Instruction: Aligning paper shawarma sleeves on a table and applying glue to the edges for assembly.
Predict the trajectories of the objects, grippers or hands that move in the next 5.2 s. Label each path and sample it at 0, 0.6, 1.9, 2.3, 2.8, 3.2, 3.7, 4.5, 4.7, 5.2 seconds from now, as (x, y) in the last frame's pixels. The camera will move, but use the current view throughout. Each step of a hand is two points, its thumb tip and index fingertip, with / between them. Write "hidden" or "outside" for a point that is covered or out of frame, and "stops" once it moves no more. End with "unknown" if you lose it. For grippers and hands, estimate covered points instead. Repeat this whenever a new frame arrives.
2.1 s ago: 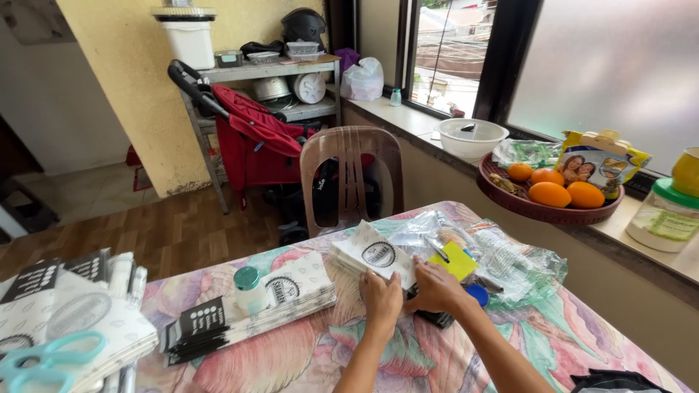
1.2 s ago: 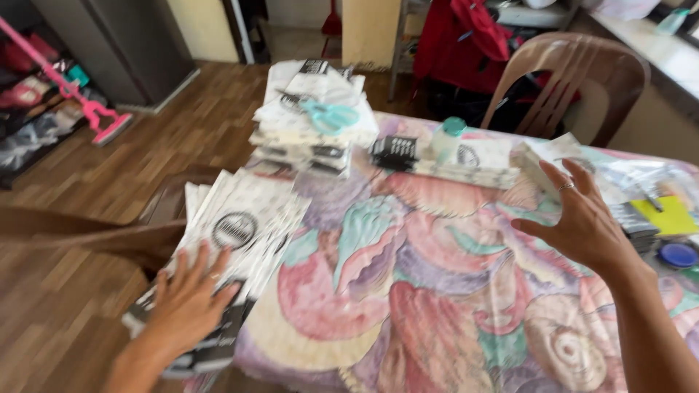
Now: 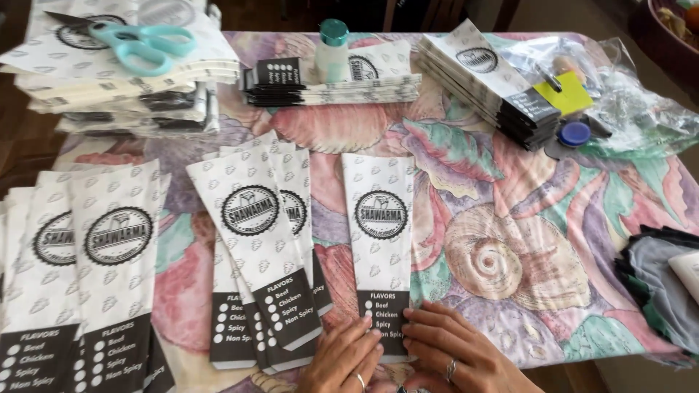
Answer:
paper shawarma sleeve: (382, 251) (379, 259) (542, 249) (578, 237) (581, 237) (581, 237) (581, 237) (589, 245) stops
paper shawarma sleeve: (262, 245) (262, 245) (291, 243) (427, 240) (421, 258) (423, 257) (423, 255) (540, 247) (534, 244) (534, 244)
paper shawarma sleeve: hidden hidden hidden (286, 250) (286, 250) (286, 250) (286, 250) (286, 250) (286, 250) (399, 265)
left hand: (381, 352)/(380, 337) (394, 370)/(390, 366) (331, 334)/(342, 301) (444, 345)/(452, 314) (440, 377)/(432, 363) (440, 357)/(436, 360) (438, 353)/(446, 330) (571, 360)/(589, 321) (344, 325)/(371, 288) (401, 359)/(404, 345)
right hand: (404, 383)/(402, 348) (405, 371)/(413, 364) (577, 348)/(558, 321) (577, 323)/(569, 303) (466, 378)/(454, 358) (461, 359)/(469, 363) (489, 348)/(479, 349) (628, 332)/(626, 316) (608, 329)/(613, 314) (425, 383)/(418, 357)

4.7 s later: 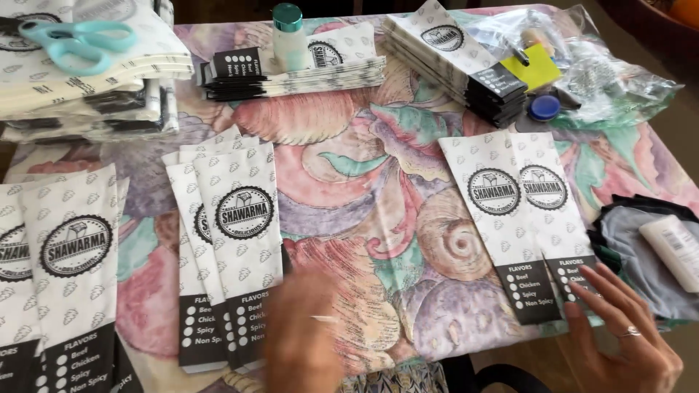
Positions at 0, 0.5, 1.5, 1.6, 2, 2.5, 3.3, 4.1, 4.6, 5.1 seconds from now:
paper shawarma sleeve: (247, 247) (363, 251) (354, 245) (355, 245) (373, 239) (466, 232) stops
paper shawarma sleeve: hidden (228, 249) (228, 249) (228, 249) (228, 249) (228, 249) (344, 244) (355, 243) (357, 242) (413, 232)
left hand: (306, 316)/(330, 276) (370, 345)/(372, 330) (375, 348)/(371, 348) (377, 349)/(374, 340) (394, 343)/(400, 315) (485, 332)/(492, 309) (379, 327)/(369, 285) (373, 343)/(370, 343) (363, 339)/(374, 318) (440, 334)/(449, 308)
right hand: (569, 299)/(573, 284) (389, 366)/(382, 341) (389, 347)/(398, 346) (391, 343)/(400, 342) (497, 319)/(488, 297) (534, 320)/(539, 299) (412, 349)/(413, 317) (382, 345)/(388, 344) (408, 332)/(399, 335) (482, 325)/(477, 302)

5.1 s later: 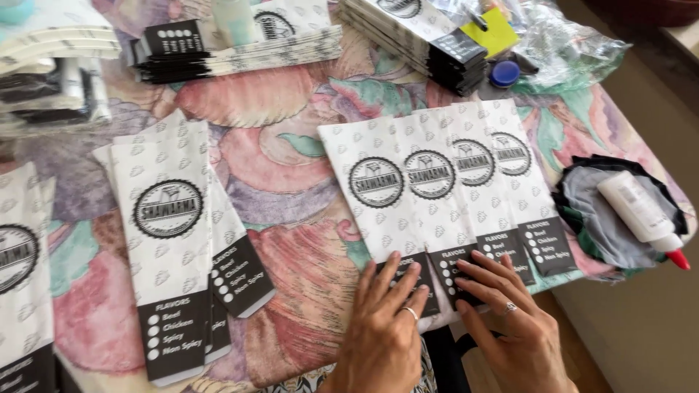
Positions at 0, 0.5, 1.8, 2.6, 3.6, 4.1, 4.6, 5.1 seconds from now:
paper shawarma sleeve: (171, 248) (193, 253) (318, 226) (309, 245) (450, 91) (276, 197) (317, 233) (337, 229)
paper shawarma sleeve: hidden hidden (279, 252) (244, 254) (258, 255) (252, 254) (259, 254) (259, 254)
paper shawarma sleeve: hidden hidden (211, 241) (156, 267) stops
left hand: (420, 317)/(427, 290) (286, 317)/(288, 280) (265, 316)/(245, 269) (271, 332)/(258, 288) (300, 262)/(264, 218) (286, 283)/(254, 233) (359, 305)/(339, 272) (372, 299)/(358, 270)
right hand: (461, 303)/(455, 281) (419, 323)/(413, 300) (364, 347)/(347, 312) (368, 362)/(357, 331) outside (360, 272)/(357, 255) (415, 306)/(406, 279) (424, 307)/(415, 286)

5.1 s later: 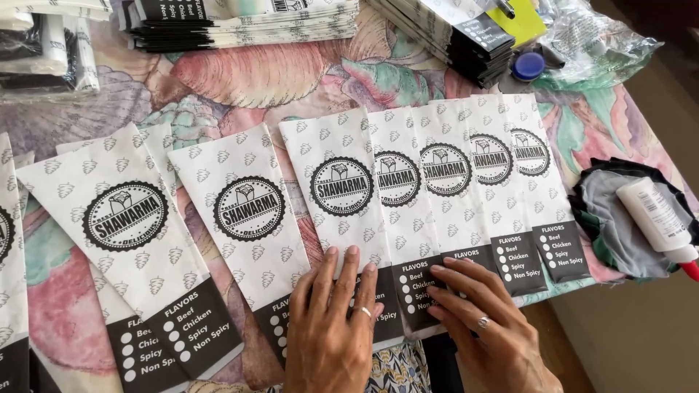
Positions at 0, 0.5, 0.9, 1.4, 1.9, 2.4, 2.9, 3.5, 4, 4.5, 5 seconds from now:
paper shawarma sleeve: (263, 247) (263, 247) (263, 247) (263, 247) (263, 247) (263, 247) (274, 239) (286, 231) (291, 234) stops
left hand: (382, 299)/(368, 269) (380, 348)/(375, 339) (380, 345)/(375, 338) (365, 330)/(371, 327) (378, 328)/(390, 313) (387, 327)/(394, 307) (287, 343)/(294, 325) (306, 346)/(308, 326) (321, 340)/(319, 329) (320, 357)/(322, 345) (329, 357)/(323, 349)
right hand: (438, 311)/(429, 289) (400, 364)/(393, 344) (403, 353)/(392, 339) (398, 330)/(400, 324) (480, 306)/(473, 297) (444, 319)/(440, 300) (400, 333)/(399, 312) (354, 353)/(352, 307) (362, 349)/(358, 312) (379, 348)/(374, 320) (348, 371)/(346, 344)

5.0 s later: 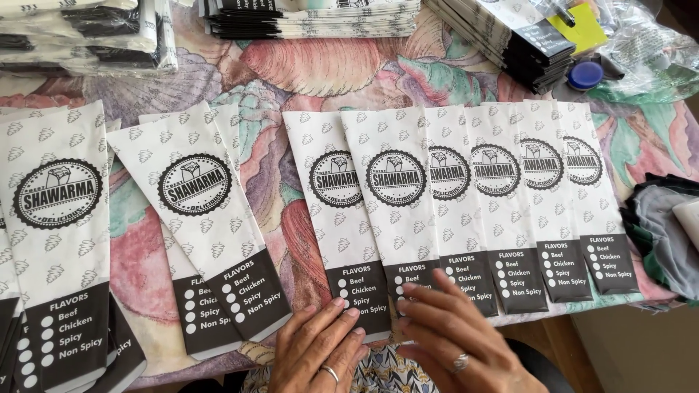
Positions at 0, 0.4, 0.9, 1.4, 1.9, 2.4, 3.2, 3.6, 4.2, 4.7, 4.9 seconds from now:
left hand: (370, 342)/(366, 332) (364, 335)/(360, 334) (339, 323)/(357, 326) (355, 331)/(355, 317) (362, 338)/(379, 311) (366, 328)/(392, 310) (423, 318)/(443, 303) (461, 337)/(471, 308) (451, 333)/(457, 304) (263, 298)/(258, 280) (273, 311)/(266, 286)
right hand: (393, 355)/(395, 328) (385, 344)/(382, 336) (390, 328)/(385, 331) (374, 342)/(371, 331) (445, 316)/(434, 296) (457, 320)/(461, 293) (529, 315)/(533, 292) (593, 306)/(591, 285) (630, 289)/(627, 269) (560, 292)/(567, 265) (425, 327)/(425, 290)

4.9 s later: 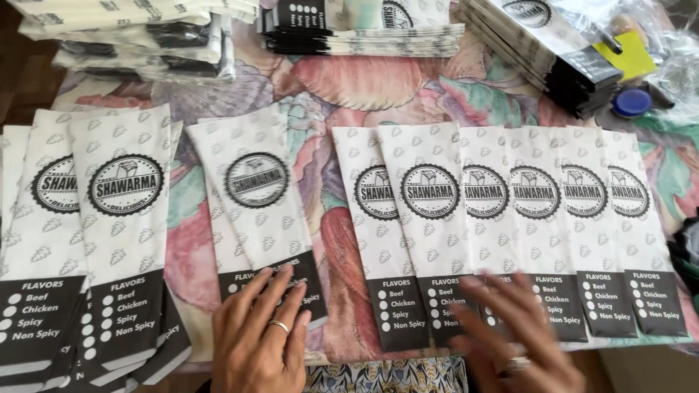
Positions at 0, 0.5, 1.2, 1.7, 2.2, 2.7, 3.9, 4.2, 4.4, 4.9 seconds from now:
paper shawarma sleeve: (268, 218) (331, 228) stops
paper shawarma sleeve: (226, 238) (226, 238) (226, 238) (226, 238) (226, 238) (226, 238) (226, 238) (230, 231) (255, 238) (250, 236)
left hand: (308, 311)/(303, 287) (346, 333)/(344, 304) (353, 333)/(351, 311) (347, 357)/(336, 342) (339, 345)/(335, 342) (334, 335)/(335, 341) (302, 338)/(333, 333) (265, 338)/(266, 307) (271, 339)/(269, 310) (291, 330)/(289, 304)
right hand: (456, 342)/(459, 305) (387, 350)/(382, 314) (382, 358)/(384, 310) (357, 367)/(359, 349) (356, 352)/(356, 346) (351, 345)/(356, 344) (362, 337)/(356, 341) (360, 341)/(347, 340) (353, 353)/(336, 340) (353, 347)/(337, 334)

